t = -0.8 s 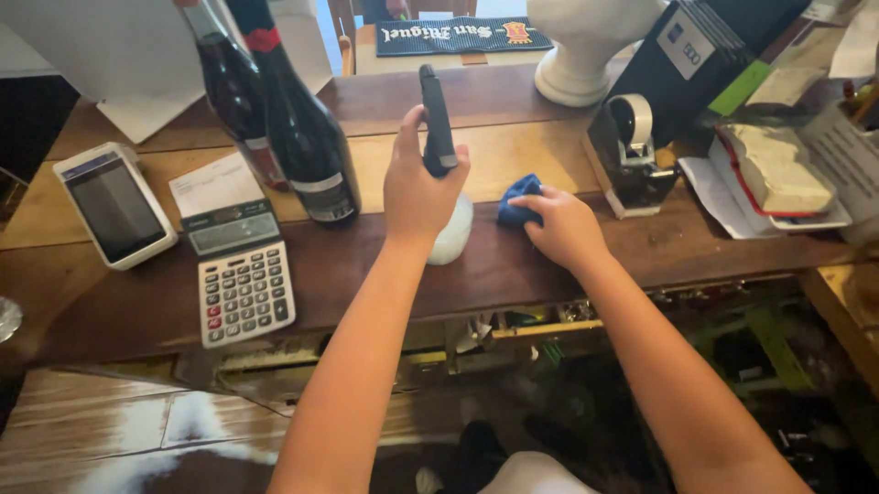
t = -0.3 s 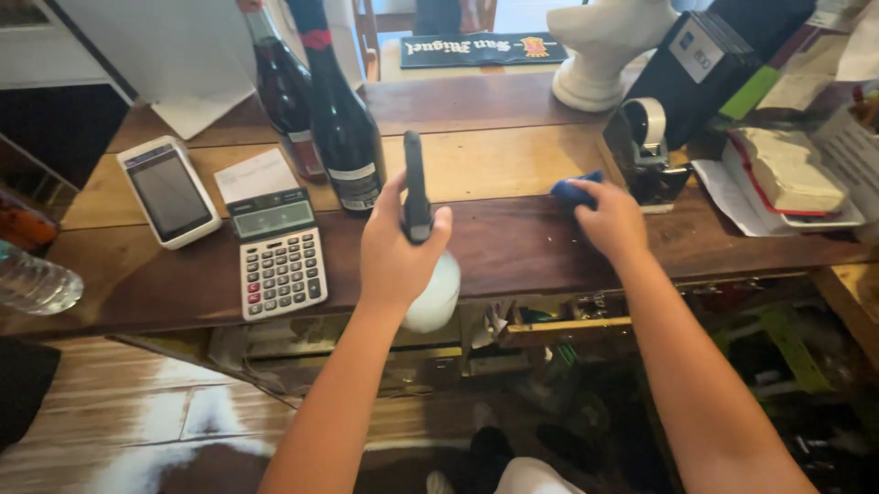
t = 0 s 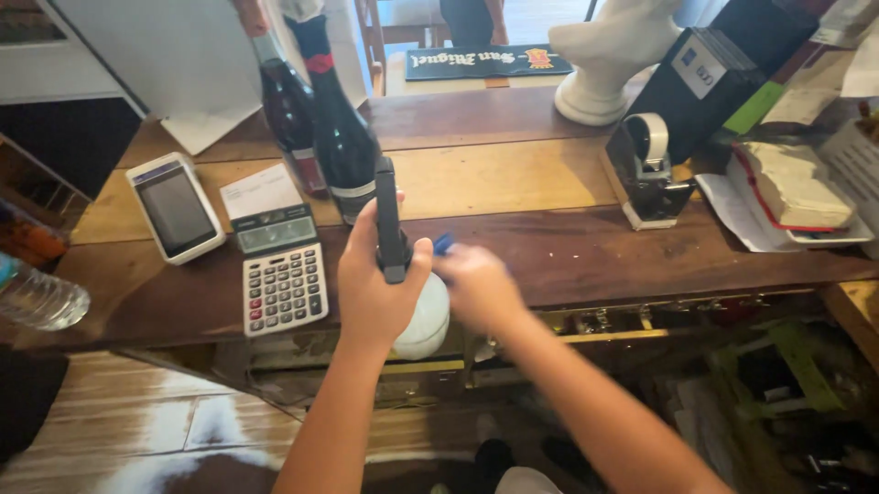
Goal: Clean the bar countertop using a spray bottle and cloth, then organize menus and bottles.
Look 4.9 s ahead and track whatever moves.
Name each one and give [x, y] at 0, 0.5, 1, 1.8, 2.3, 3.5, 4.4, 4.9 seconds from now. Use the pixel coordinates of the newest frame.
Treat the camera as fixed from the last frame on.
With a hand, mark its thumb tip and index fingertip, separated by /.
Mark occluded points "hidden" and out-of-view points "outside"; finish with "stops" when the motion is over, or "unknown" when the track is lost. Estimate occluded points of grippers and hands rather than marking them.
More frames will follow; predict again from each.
spray bottle with black trigger: [408, 281] [443, 270] [614, 239] [704, 214] [706, 205] hidden hidden hidden
blue cloth: [444, 248] [566, 239] [703, 250] [741, 251] stops
dark wine bottle with silver foil and red neck band: [345, 141] [345, 141] [345, 141] [345, 141] [345, 141] [331, 121] [317, 123] [316, 123]
red wine bottle with pink foil: [291, 113] [291, 113] [291, 113] [291, 113] [291, 113] [291, 113] [267, 97] [329, 92]
left hand: [426, 244]/[397, 196] [472, 232]/[448, 181] [664, 208]/[622, 152] [757, 188]/[721, 130] [718, 196]/[693, 141] [378, 171]/[296, 140] [362, 152]/[287, 128] [361, 153]/[285, 127]
right hand: [446, 287]/[431, 273] [577, 266]/[563, 239] [711, 277]/[718, 241] [741, 280]/[741, 234] [674, 249]/[716, 212] [299, 100]/[296, 61] [279, 132]/[277, 101] [324, 114]/[333, 63]

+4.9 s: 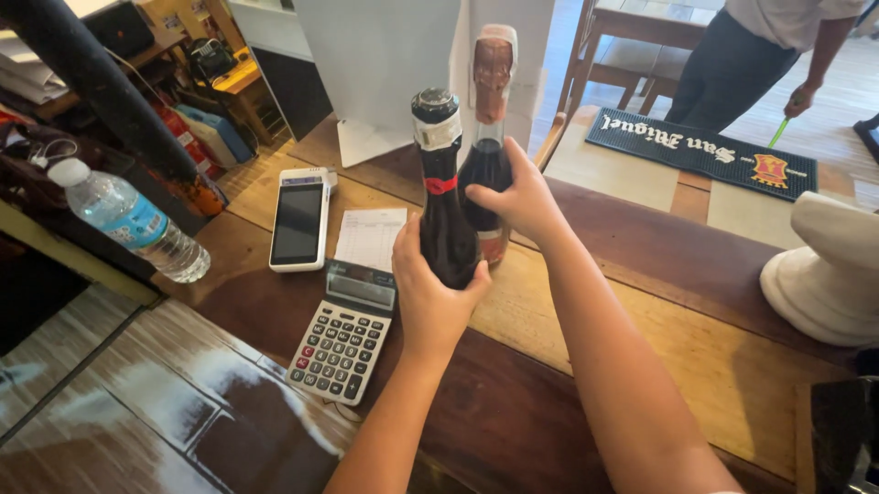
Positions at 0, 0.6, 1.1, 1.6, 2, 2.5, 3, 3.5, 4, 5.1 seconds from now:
dark wine bottle with silver foil and red neck band: [446, 222] [458, 195] [524, 178] [610, 182] [632, 163] [647, 136] stops
red wine bottle with pink foil: [486, 176] [518, 179] [602, 208] [713, 245] [748, 220] [770, 193] [766, 176] [760, 168] [758, 171] [765, 173]
left hand: [482, 265]/[412, 216] [490, 243]/[425, 191] [547, 224]/[492, 163] [629, 231]/[581, 163] [648, 214]/[603, 148] [663, 184]/[617, 122] [664, 179]/[619, 117] stops
right hand: [472, 192]/[511, 137] [500, 189]/[530, 153] [584, 214]/[616, 179] [691, 245]/[732, 220] [728, 216]/[767, 200] [753, 198]/[808, 165] [734, 170]/[810, 148] [730, 164]/[804, 138] [728, 167]/[804, 140] [738, 170]/[808, 142]

